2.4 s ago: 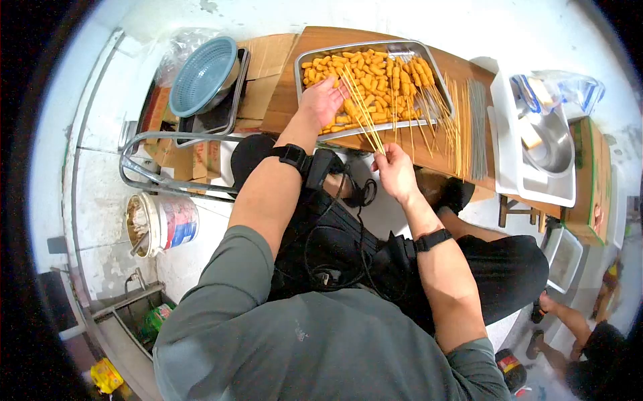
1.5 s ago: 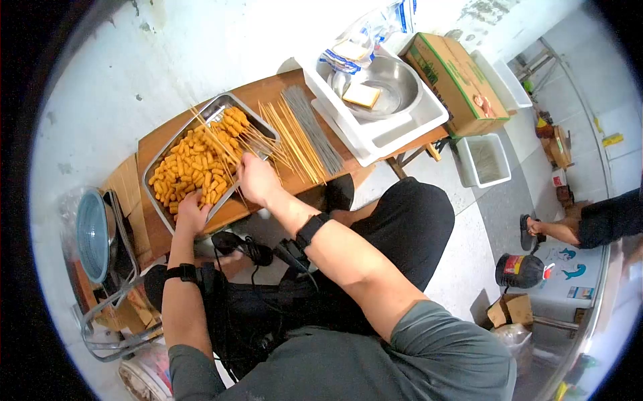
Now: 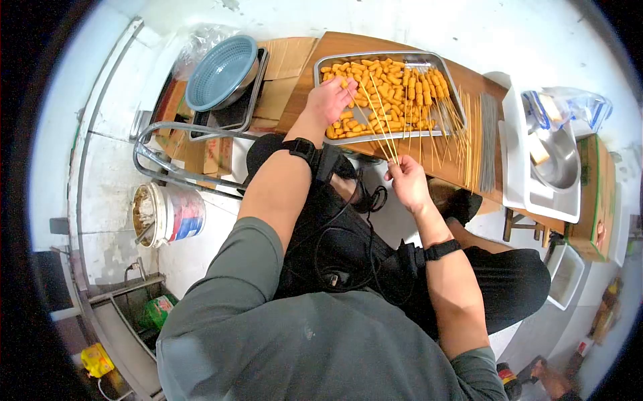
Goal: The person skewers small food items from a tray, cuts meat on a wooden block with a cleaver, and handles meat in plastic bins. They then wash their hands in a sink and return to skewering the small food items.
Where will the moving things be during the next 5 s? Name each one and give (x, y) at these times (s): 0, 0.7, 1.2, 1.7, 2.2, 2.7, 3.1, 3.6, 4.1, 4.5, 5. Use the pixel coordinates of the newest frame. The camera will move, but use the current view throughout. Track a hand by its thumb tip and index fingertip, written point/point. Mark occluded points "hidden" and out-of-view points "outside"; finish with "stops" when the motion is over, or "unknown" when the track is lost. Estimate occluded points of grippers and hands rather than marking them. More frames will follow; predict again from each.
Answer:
bunch of bamboo skewers: (381, 118) (381, 119) (384, 120) (417, 111) (412, 112) (382, 116) (384, 117) (388, 114) (393, 113) (400, 124) (408, 138)
small orange sausage: (345, 82) (344, 83) (358, 89) hidden hidden hidden hidden hidden hidden hidden hidden
small orange sausage: hidden hidden hidden (385, 109) (387, 104) (348, 79) (350, 80) (364, 92) hidden hidden hidden
left hand: (340, 76)/(342, 76) (340, 76)/(342, 75) (353, 80)/(357, 80) (385, 111)/(378, 110) (386, 106)/(383, 101) (342, 73)/(350, 73) (344, 74)/(351, 74) (358, 85)/(365, 85) (372, 102)/(376, 100) (378, 90)/(377, 92) (356, 87)/(356, 89)
right hand: (391, 162)/(389, 165) (391, 161)/(390, 167) (392, 158)/(390, 165) (414, 145)/(412, 151) (413, 148)/(410, 155) (394, 156)/(393, 161) (394, 157)/(394, 161) (396, 154)/(395, 160) (401, 150)/(402, 151) (448, 132)/(447, 132) (494, 158)/(493, 156)

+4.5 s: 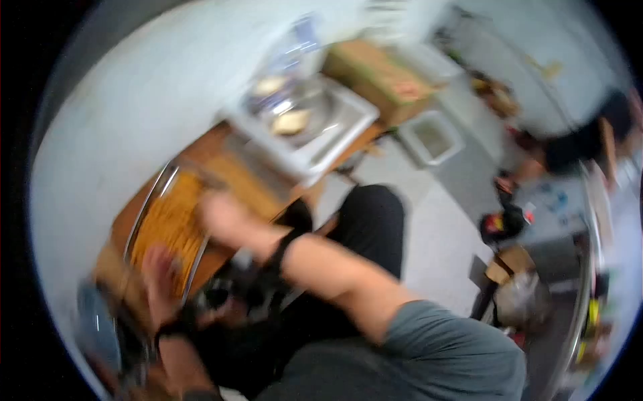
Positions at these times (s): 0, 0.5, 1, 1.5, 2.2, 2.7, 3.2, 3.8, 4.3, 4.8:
bunch of bamboo skewers: (195, 242) (209, 242) (209, 242) (209, 242) (209, 242) (209, 242) hidden hidden hidden hidden
left hand: (159, 245)/(160, 246) (150, 259)/(154, 256) (152, 260)/(155, 257) (150, 254)/(151, 248) (158, 220)/(161, 214) (161, 177)/(166, 179) (189, 114)/(195, 123) (302, 23)/(297, 32) (407, 80)/(406, 72) (405, 90)/(408, 88)
right hand: (213, 215)/(214, 213) (259, 181)/(260, 178) (246, 183)/(252, 173) (328, 154)/(329, 144) (341, 188)/(338, 178) (333, 161)/(336, 169) (336, 139)/(349, 155) (457, 273)/(456, 282) (494, 250)/(486, 257) (492, 259)/(484, 270)

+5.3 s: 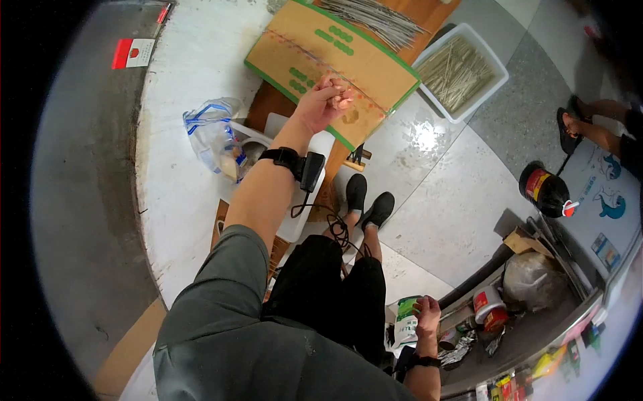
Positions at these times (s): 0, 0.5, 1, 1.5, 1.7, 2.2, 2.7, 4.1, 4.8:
thick piece of raw meat: (340, 97) (451, 49) hidden hidden hidden hidden hidden hidden hidden
thin strip of raw meat: (333, 88) (429, 24) hidden hidden hidden hidden hidden hidden hidden
left hand: (341, 86)/(334, 86) (453, 34)/(446, 18) unknown
right hand: (423, 298)/(423, 295) (491, 303)/(485, 300) (626, 198)/(622, 197) unknown

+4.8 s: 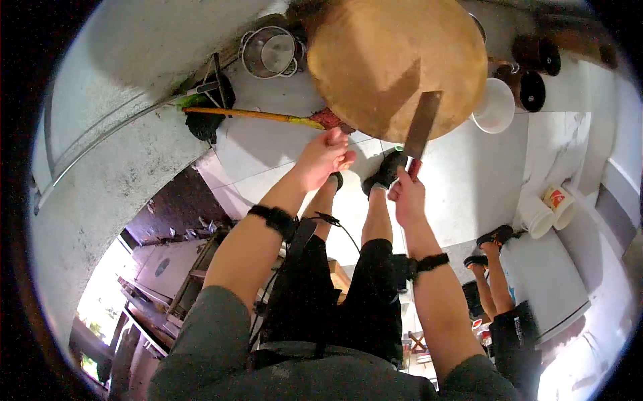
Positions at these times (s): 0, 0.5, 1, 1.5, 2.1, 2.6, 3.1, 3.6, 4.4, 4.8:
thick piece of raw meat: (340, 145) (396, 98) (403, 102) (393, 104) stops
thin strip of raw meat: (335, 136) (385, 86) (388, 95) (375, 84) (367, 82) (366, 81) (367, 84) (357, 99) (359, 92) (358, 93)
cleaver with red handle: (422, 127) (441, 145) (420, 134) (424, 135) (393, 118) (360, 106) (365, 89) (374, 107) (362, 106) (364, 95)
left hand: (349, 140)/(343, 140) (401, 93)/(387, 91) (392, 98)/(387, 89) (377, 78)/(371, 70) (359, 82)/(353, 71) (351, 87)/(354, 76) (350, 95)/(356, 84) (351, 108)/(348, 93) (353, 95)/(357, 88) (354, 93)/(354, 86)
right hand: (401, 166)/(398, 171) (419, 182)/(419, 190) (413, 178)/(414, 188) (415, 180)/(418, 191) (392, 168)/(389, 178) (353, 148)/(358, 159) (359, 122)/(373, 115) (373, 143)/(380, 140) (366, 141)/(374, 137) (364, 133)/(373, 129)

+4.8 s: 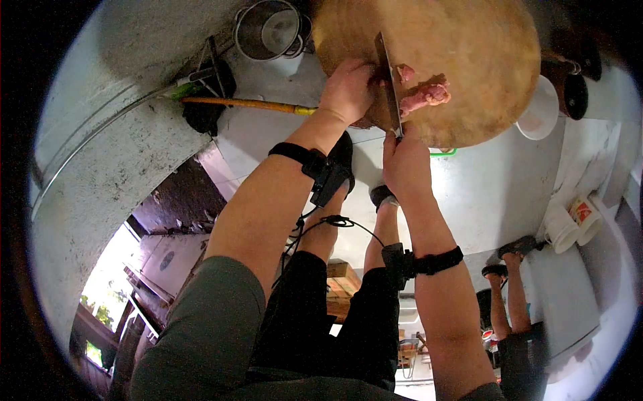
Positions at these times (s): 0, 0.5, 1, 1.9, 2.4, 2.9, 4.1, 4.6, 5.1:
thick piece of raw meat: (425, 97) (425, 97) (425, 97) (425, 97) (425, 97) (425, 97) (445, 97) (447, 100) (445, 103)
thin strip of raw meat: (382, 78) (379, 77) (376, 78) (371, 79) (375, 80) (389, 75) (373, 44) stops
cleaver with red handle: (389, 82) (397, 68) (416, 70) (427, 85) (426, 96) (438, 109) (471, 130) (446, 118) (466, 120)
left hand: (377, 78)/(377, 69) (376, 72)/(374, 59) (369, 82)/(370, 66) (369, 45)/(363, 42) (366, 80)/(365, 75) (386, 73)/(383, 67) (426, 104)/(436, 93) (426, 110)/(439, 101) (427, 114)/(443, 110)
right hand: (389, 134)/(401, 128) (397, 116)/(405, 118) (409, 116)/(418, 124) (417, 131)/(422, 139) (415, 142)/(421, 145) (423, 156)/(426, 161) (462, 173)/(465, 174) (460, 167)/(465, 165) (466, 168)/(470, 167)

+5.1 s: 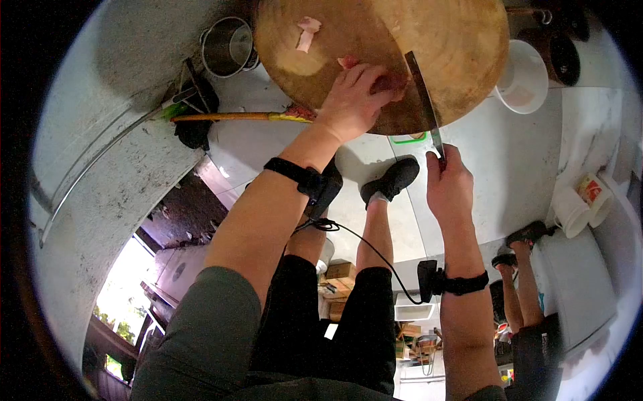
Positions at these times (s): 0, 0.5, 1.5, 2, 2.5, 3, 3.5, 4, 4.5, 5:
thick piece of raw meat: (392, 83) (387, 86) (389, 79) (385, 86) (382, 89) (384, 88) (386, 87) (385, 85) (388, 95) (374, 89)
cleaver with red handle: (424, 98) (418, 92) (391, 88) (377, 69) (430, 81) (390, 99) (389, 94) (369, 65) (395, 102) (444, 116)
left hand: (379, 100)/(395, 92) (378, 111)/(387, 94) (388, 86)/(405, 72) (386, 92)/(398, 69) (383, 89)/(378, 74) (380, 86)/(382, 76) (382, 84)/(383, 77) (382, 90)/(385, 76) (373, 89)/(379, 73) (369, 89)/(369, 75)
right hand: (431, 152)/(438, 151) (428, 144)/(434, 139) (407, 137)/(418, 135) (403, 120)/(413, 118) (428, 134)/(436, 135) (410, 146)/(420, 144) (405, 145)/(416, 145) (394, 112)/(405, 110) (415, 149)/(425, 146) (439, 169)/(450, 168)

